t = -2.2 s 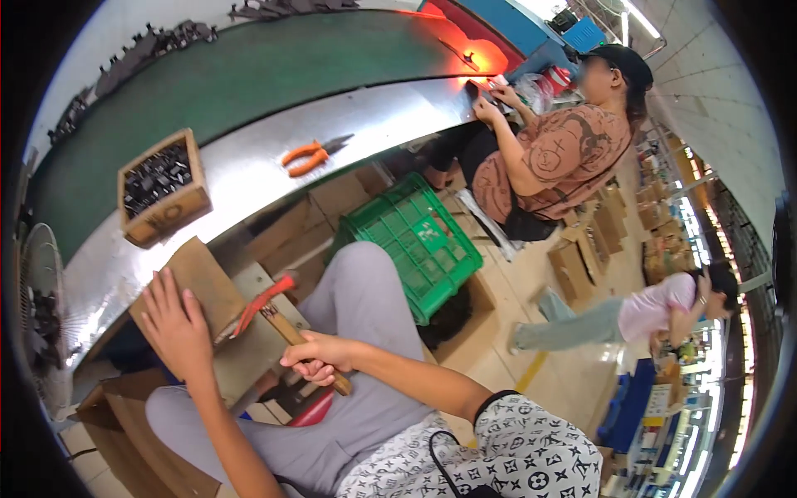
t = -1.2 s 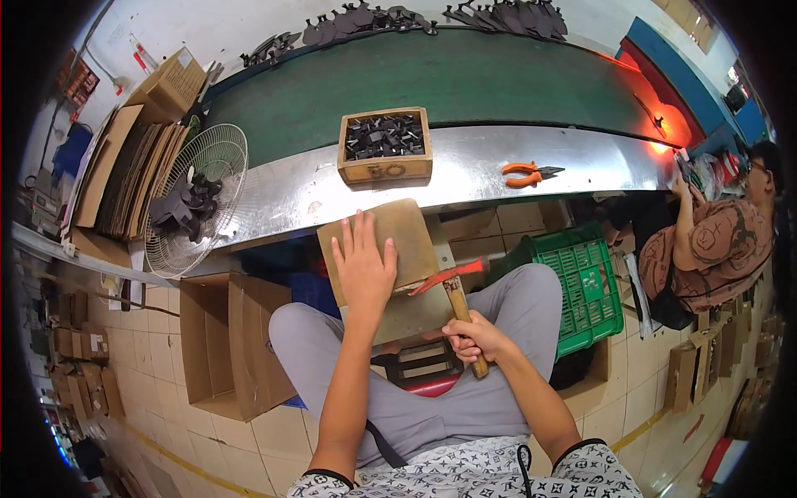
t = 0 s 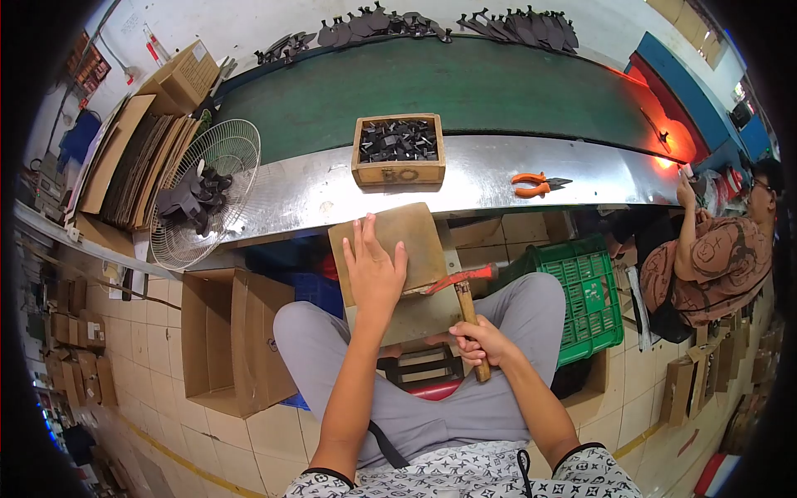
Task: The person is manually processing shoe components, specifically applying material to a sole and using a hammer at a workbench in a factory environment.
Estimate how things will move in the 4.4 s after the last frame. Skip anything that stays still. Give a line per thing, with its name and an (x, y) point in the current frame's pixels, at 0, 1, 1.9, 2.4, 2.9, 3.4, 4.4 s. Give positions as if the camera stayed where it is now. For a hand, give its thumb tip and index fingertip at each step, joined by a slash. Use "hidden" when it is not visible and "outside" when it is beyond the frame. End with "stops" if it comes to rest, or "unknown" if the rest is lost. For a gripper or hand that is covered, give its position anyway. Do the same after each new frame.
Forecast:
left hand: (399, 245)/(374, 218) (398, 245)/(383, 226) (397, 248)/(383, 231) (398, 248)/(385, 232) (398, 247)/(379, 226) (392, 249)/(378, 227) (387, 247)/(370, 223)

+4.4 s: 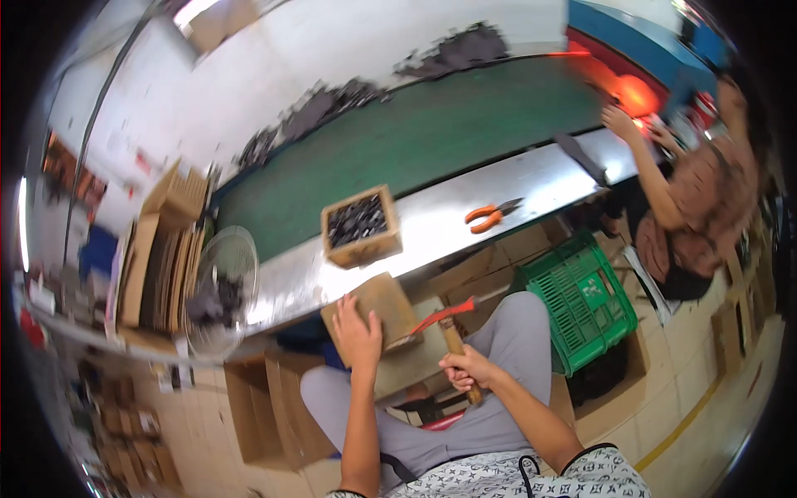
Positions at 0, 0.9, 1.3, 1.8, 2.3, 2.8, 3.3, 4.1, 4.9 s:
red-headed hammer with wooden handle: (452, 336) (594, 320) (595, 318) (593, 324) (596, 335) (599, 349) (603, 368) (571, 331) (436, 298)
dark grey high-heel shoe sole: (580, 158) (580, 158) (580, 158) (564, 160) (289, 450) (323, 454) (370, 336) (326, 328) (326, 328)
left hand: (371, 315)/(353, 299) (508, 226)/(512, 208) (588, 202)/(597, 189) (581, 188)/(575, 186) (253, 442)/(246, 435) (297, 356)/(293, 344) (362, 286)/(351, 276) (371, 212)/(367, 212) (380, 333)/(370, 326)
right hand: (440, 362)/(454, 372) (585, 319)/(580, 328) (585, 318)/(576, 329) (587, 320)/(575, 330) (565, 301)/(551, 306) (590, 286)/(583, 291) (592, 364)/(590, 371) (557, 322)/(556, 321) (405, 311)/(401, 304)

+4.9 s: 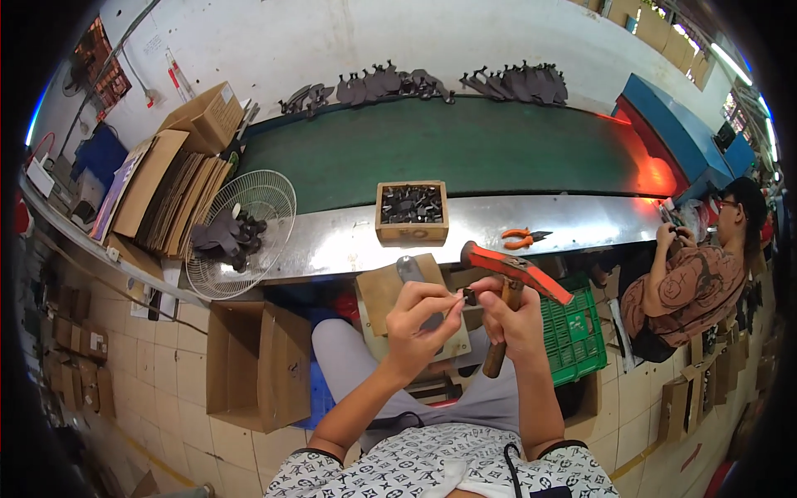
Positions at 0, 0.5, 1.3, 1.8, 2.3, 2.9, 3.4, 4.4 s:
red-headed hammer with wooden handle: (512, 289) (469, 268) (425, 269) (449, 264) (440, 272) (431, 272) (436, 276) (443, 273)
dark grey high-heel shoe sole: (416, 281) (421, 311) (426, 323) (427, 322) (428, 323) (427, 326) (428, 326) (444, 385)
small black heel tip: (468, 298) (452, 269) hidden hidden hidden hidden hidden hidden
left hand: (459, 306)/(456, 298) (403, 267)/(392, 257) (417, 281)/(414, 268) (422, 280)/(421, 273) (419, 281)/(420, 271) (417, 284)/(413, 263) (426, 302)/(407, 262) (452, 362)/(445, 359)
right hand: (486, 293)/(479, 287) (445, 276)/(446, 266) (426, 274)/(425, 264) (441, 273)/(442, 260) (436, 281)/(436, 270) (429, 279)/(429, 267) (437, 283)/(438, 269) (446, 284)/(445, 266)

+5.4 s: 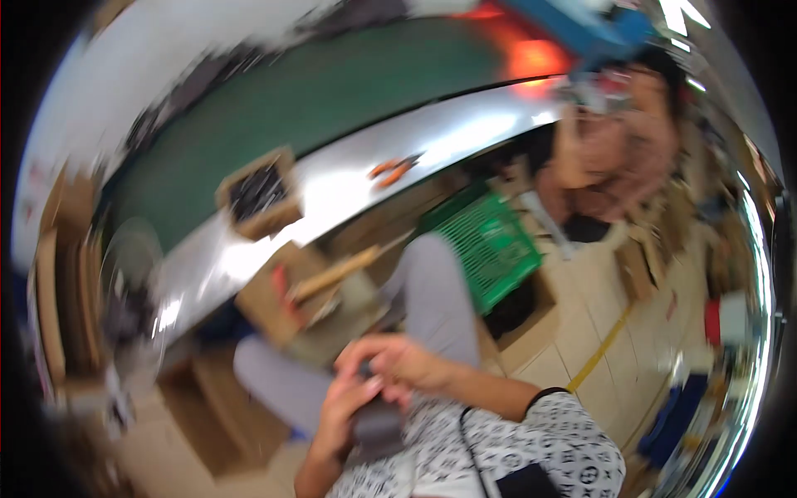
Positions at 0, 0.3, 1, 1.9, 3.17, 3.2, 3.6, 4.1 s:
dark grey high-heel shoe sole: (376, 417) (469, 404) (367, 452) (348, 450) (383, 460) (384, 458) (346, 449) (293, 474)
left hand: (371, 375)/(383, 387) (342, 356)/(364, 372) (398, 412)/(419, 423) (377, 401)/(408, 420) (393, 419)/(416, 430) (394, 420)/(416, 431) (385, 404)/(410, 414) (359, 375)/(379, 378)
right hand: (368, 363)/(344, 366) (368, 331)/(330, 352) (396, 372)/(380, 413) (382, 341)/(355, 389) (398, 371)/(357, 400) (399, 367)/(357, 397) (381, 395)/(356, 380) (343, 351)/(333, 351)

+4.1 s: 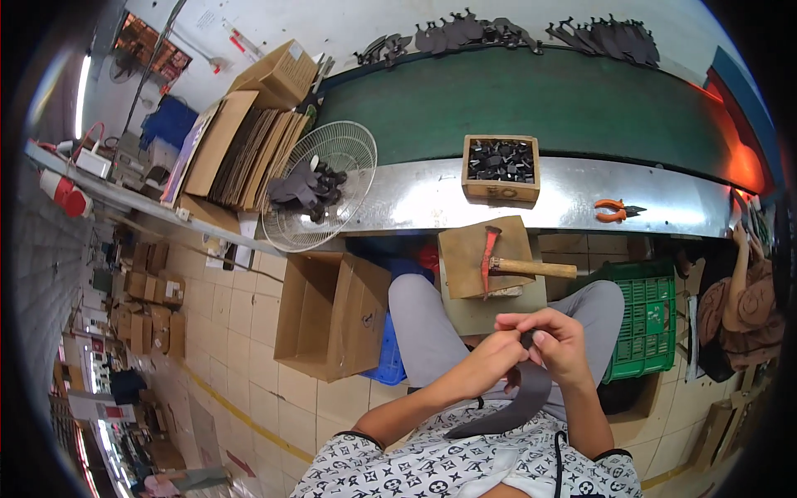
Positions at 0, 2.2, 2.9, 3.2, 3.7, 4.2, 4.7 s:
dark grey high-heel shoe sole: (526, 395) (296, 189) stops
right hand: (533, 332)/(521, 327) (674, 355)/(637, 329) (704, 334)/(632, 282) unknown

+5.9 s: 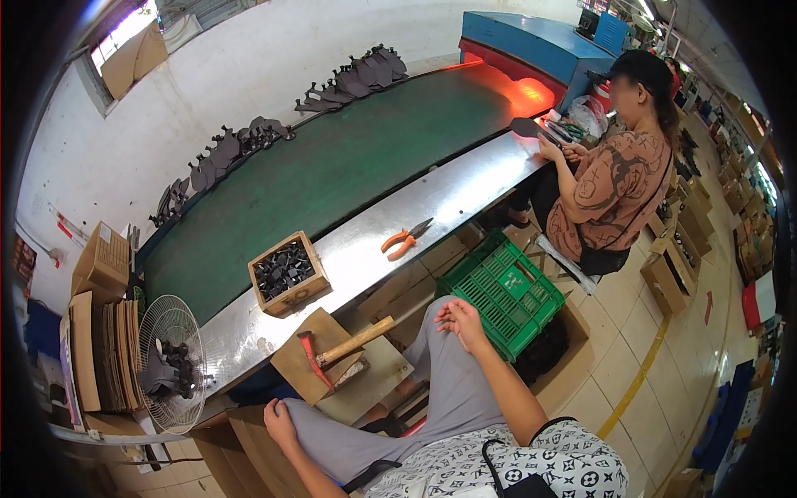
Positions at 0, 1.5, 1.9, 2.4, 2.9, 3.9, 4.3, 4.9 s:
right hand: (452, 302)/(445, 307) (341, 212)/(363, 230) (346, 241)/(356, 256) (340, 257)/(342, 247) (354, 264)/(357, 258) (355, 280)/(353, 268) (359, 282)/(358, 267) (361, 271)/(368, 270)

